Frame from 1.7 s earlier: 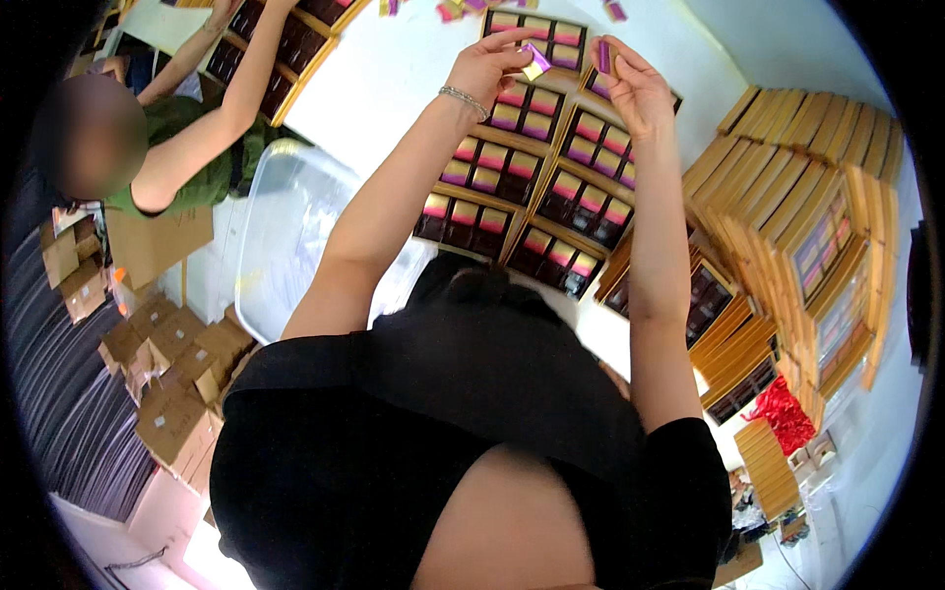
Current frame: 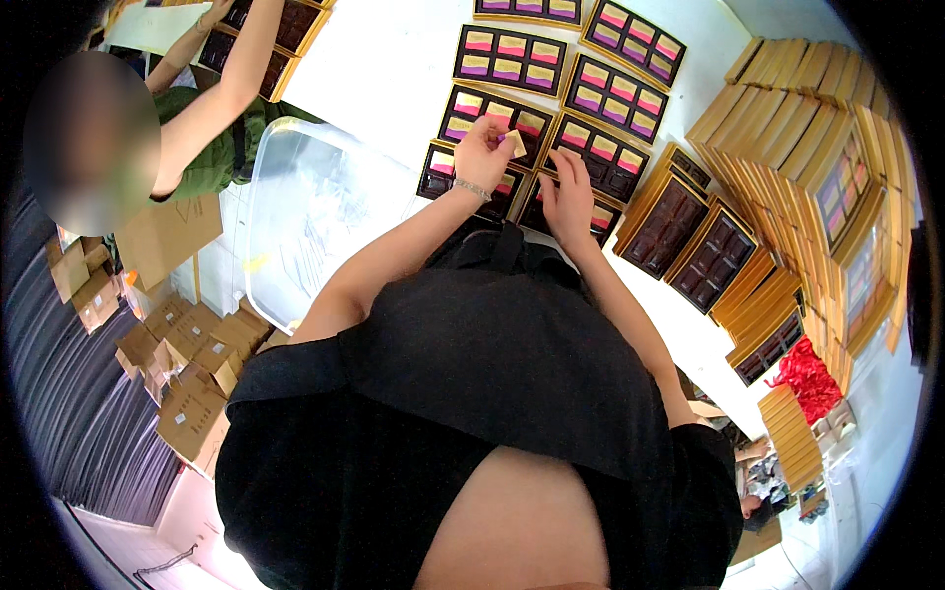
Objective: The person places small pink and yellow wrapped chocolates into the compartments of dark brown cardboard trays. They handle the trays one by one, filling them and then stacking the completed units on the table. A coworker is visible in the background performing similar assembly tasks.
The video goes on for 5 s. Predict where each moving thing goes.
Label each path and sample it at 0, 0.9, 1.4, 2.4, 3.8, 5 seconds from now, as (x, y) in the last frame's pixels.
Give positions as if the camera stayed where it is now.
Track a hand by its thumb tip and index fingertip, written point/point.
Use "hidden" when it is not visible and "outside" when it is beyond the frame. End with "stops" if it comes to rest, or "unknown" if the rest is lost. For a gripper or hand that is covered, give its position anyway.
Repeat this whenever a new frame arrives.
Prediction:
purple and gold wrapped chocolate: hidden hidden outside (588, 160) hidden (567, 159)
purple and gold wrapped chocolate: hidden hidden outside (615, 171) hidden hidden
left hand: (517, 144)/(515, 132) (518, 196)/(526, 153) outside (584, 153)/(598, 144) (575, 201)/(597, 178) outside
right hand: (545, 177)/(554, 152) (540, 193)/(555, 160) outside (624, 180)/(617, 167) (603, 196)/(618, 175) outside

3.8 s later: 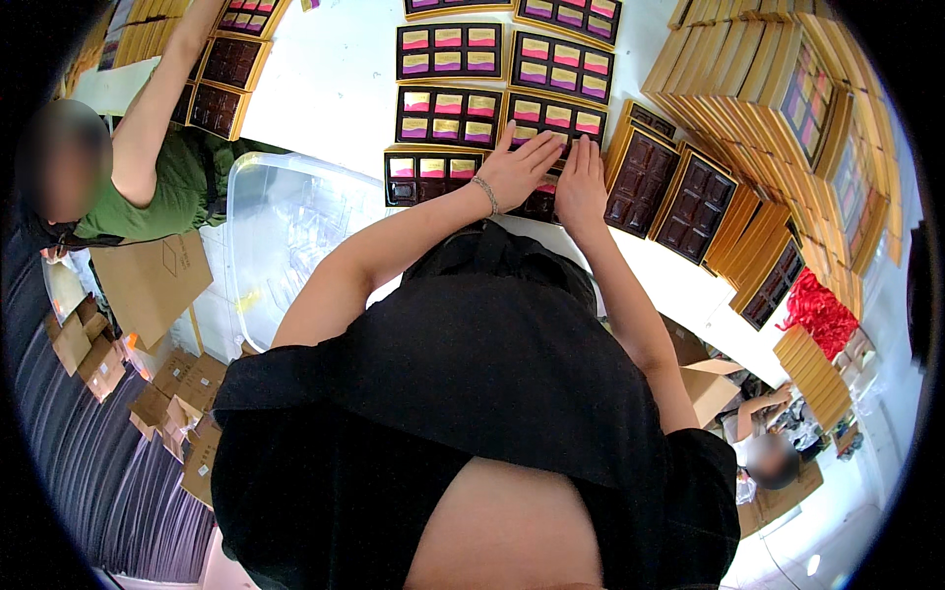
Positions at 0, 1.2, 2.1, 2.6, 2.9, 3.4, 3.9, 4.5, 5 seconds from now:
purple and gold wrapped chocolate: hidden hidden (459, 39) (407, 189) (404, 188) hidden hidden (406, 192) (406, 192)
purple and gold wrapped chocolate: hidden hidden (500, 22) (450, 189) (437, 186) hidden hidden hidden hidden
purple and gold wrapped chocolate: hidden hidden (430, 69) hidden hidden hidden (434, 184) (452, 195) (464, 192)
purple and gold wrapped chocolate: hidden hidden hidden hidden hidden (460, 186) (486, 176) (517, 196) (515, 196)
left hand: (542, 177)/(558, 149) outside (442, 40)/(446, 35) (407, 187)/(400, 177) (402, 184)/(388, 170) (408, 177)/(408, 174) (439, 184)/(440, 175) (453, 195)/(447, 188) (435, 177)/(432, 169)
right hand: (569, 167)/(579, 143) outside (515, 18)/(498, 10) (456, 193)/(460, 189) (441, 192)/(453, 185) (469, 178)/(456, 180) (498, 168)/(482, 174) (519, 204)/(524, 189) (520, 191)/(531, 196)

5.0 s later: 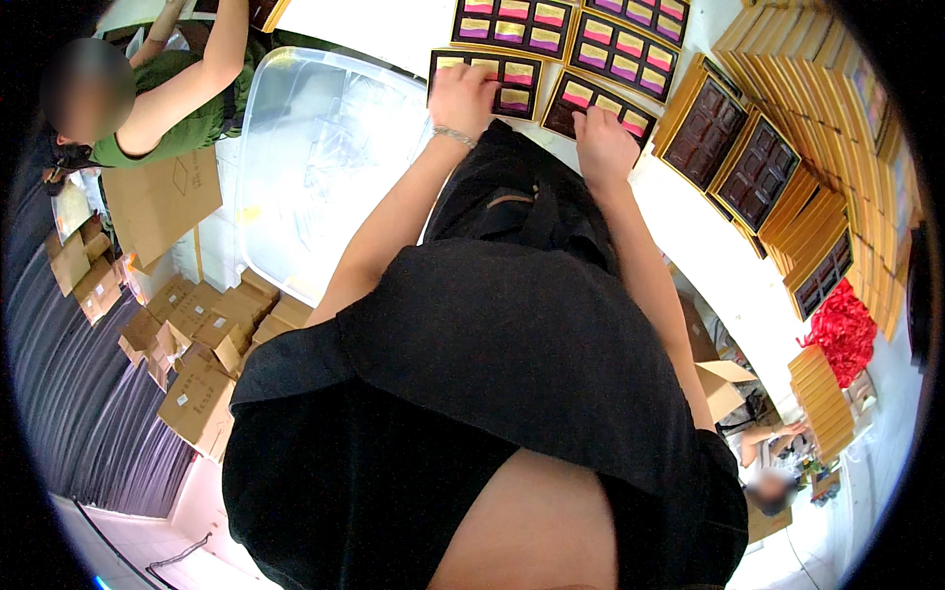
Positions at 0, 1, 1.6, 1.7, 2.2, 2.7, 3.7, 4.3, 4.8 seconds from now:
left hand: (487, 84)/(485, 76) (460, 82)/(439, 85) (451, 84)/(433, 87) (445, 83)/(431, 87) outside outside (561, 131)/(557, 120) outside outside
right hand: (580, 115)/(591, 123) (490, 144)/(491, 97) (553, 163)/(568, 117) (558, 168)/(572, 122) (558, 157)/(574, 121) (620, 160)/(634, 142) (568, 168)/(580, 131) (563, 169)/(559, 137) (573, 178)/(575, 143)

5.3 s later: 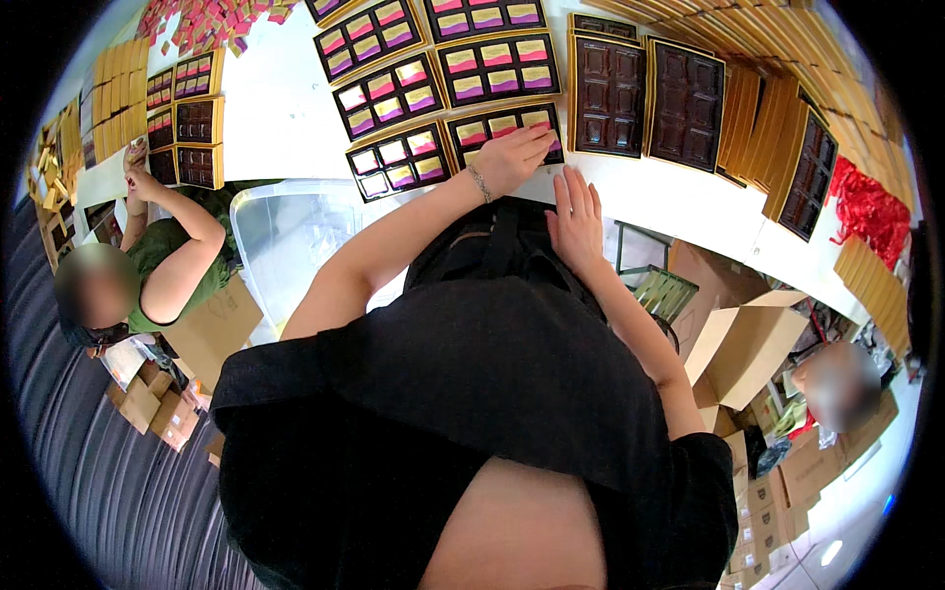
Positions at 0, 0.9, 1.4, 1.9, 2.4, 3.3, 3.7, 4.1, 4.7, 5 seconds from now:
bunch of clear plastic lids: hidden hidden hidden (434, 194) (403, 200) (421, 198) (417, 220) (396, 292) outside outside
bunch of clear plastic lids: hidden hidden hidden hidden hidden (343, 221) (335, 242) (300, 243) outside outside
left hand: (539, 162)/(550, 146) (348, 229)/(324, 226) (413, 218)/(387, 206) (428, 204)/(416, 196) (405, 192)/(395, 216) (401, 194)/(404, 197) (396, 203)/(399, 207) (370, 311)/(370, 309) outside outside
right hand: (553, 213)/(558, 176) (558, 202)/(561, 167) (350, 292)/(357, 295) (246, 326)/(252, 322) (260, 318)/(270, 319) (324, 236)/(325, 206) (333, 248)/(318, 226) (294, 238)/(283, 204) outside outside

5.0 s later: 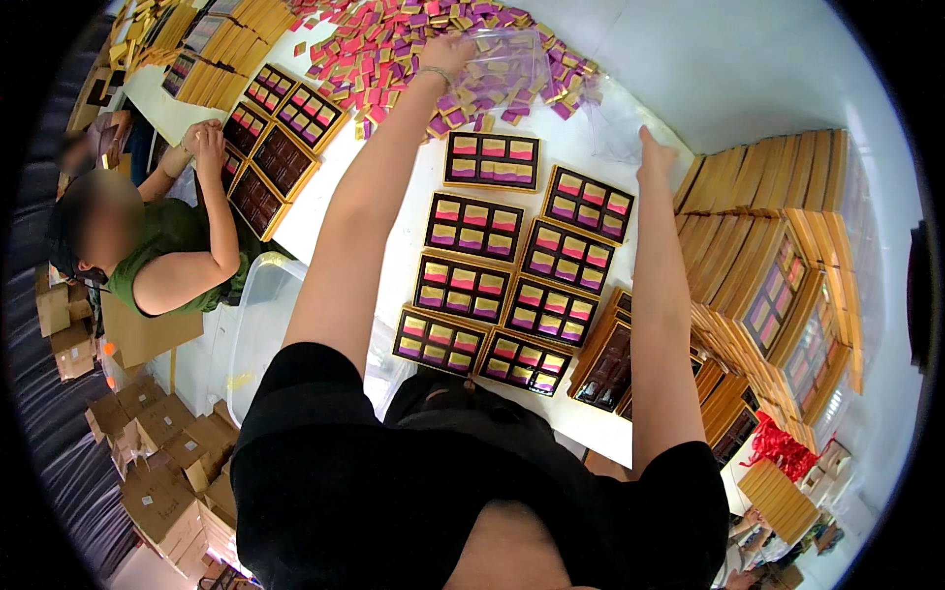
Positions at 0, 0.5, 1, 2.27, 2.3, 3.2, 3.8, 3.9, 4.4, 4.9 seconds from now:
gold six-compartment chocolate tray: (492, 159) (492, 159) (488, 159) (481, 156) (482, 157) (352, 211) (339, 212) stops
gold six-compartment chocolate tray: (472, 226) (472, 226) (472, 226) (472, 226) (472, 226) (472, 226) (472, 226) (478, 231) (485, 195) (471, 192)
clear plastic lid: hidden (481, 158) (492, 150) (485, 158) (486, 158) (358, 211) stops
clear plastic lid: hidden hidden hidden hidden hidden (504, 70) (483, 184) (527, 178) (511, 191) (472, 191)
bunch of clear plastic lids: (617, 124) (584, 128) stops
left hand: (484, 52)/(464, 45) (463, 149)/(476, 137) (457, 158)/(450, 141) (462, 155)/(448, 142) (464, 156)/(450, 141) (377, 220)/(362, 195) (446, 219)/(445, 169) (455, 236)/(456, 187) (470, 206)/(469, 157) (437, 172)/(424, 168)
right hand: (643, 123)/(663, 133) (517, 198)/(498, 123) (520, 175)/(545, 109) (507, 187)/(493, 136) (509, 186)/(495, 134) (533, 99)/(521, 64) (519, 244)/(515, 168) (527, 240)/(542, 165) (516, 240)/(527, 170) (490, 231)/(467, 174)

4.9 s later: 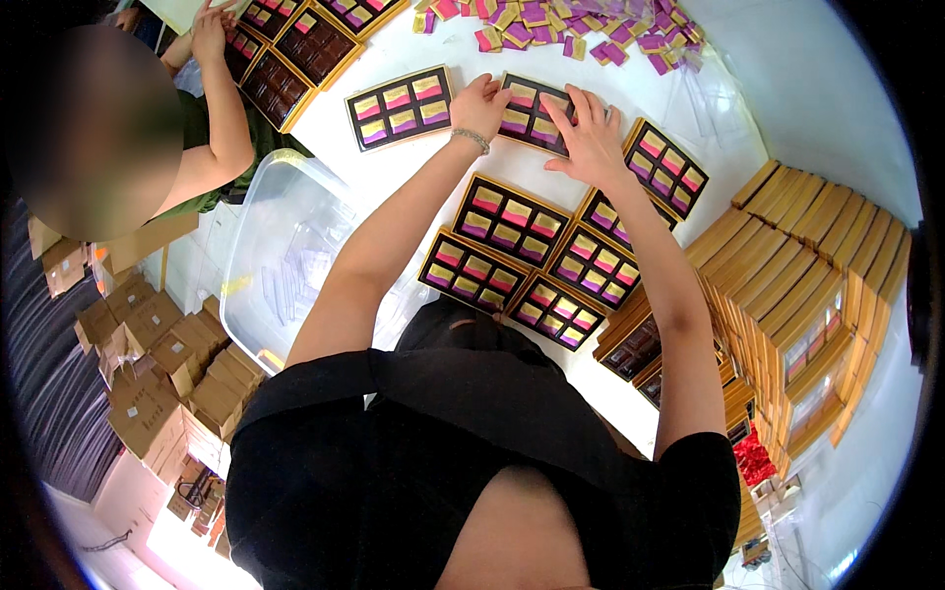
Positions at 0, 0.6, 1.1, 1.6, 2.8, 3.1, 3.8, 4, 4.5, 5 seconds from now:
gold six-compartment chocolate tray: (540, 117) (549, 114) (380, 106) (389, 100) stops
gold six-compartment chocolate tray: (509, 221) (509, 221) (509, 221) (509, 222) (501, 183) (498, 181) (402, 97) stops
gold six-compartment chocolate tray: (471, 273) (471, 273) (471, 273) (471, 273) (471, 273) (471, 273) (471, 273) (471, 273) (451, 234) (450, 224)
clear plastic lid: (543, 117) (549, 114) (380, 106) (389, 100) (389, 100) (389, 100) hidden hidden hidden hidden
clear plastic lid: hidden hidden outside (564, 119) (502, 182) (499, 181) (402, 97) stops
clear plastic lid: hidden hidden hidden hidden hidden hidden (701, 88) (700, 98) (472, 239) (457, 218)
left hand: (509, 85)/(489, 77) (517, 90)/(500, 82) (335, 101)/(325, 91) (471, 183)/(471, 173) (460, 158)/(459, 149) (469, 165)/(458, 145) (348, 117)/(327, 108) (415, 217)/(409, 207) (413, 206)/(409, 197) (418, 191)/(418, 191)
right hand: (553, 164)/(546, 98) (542, 153)/(546, 93) (597, 31)/outside (594, 97)/(574, 80) (521, 221)/(493, 165) (508, 218)/(487, 165) (678, 99)/(737, 96) (665, 88)/(731, 94) (515, 274)/(491, 215) (467, 249)/(444, 200)

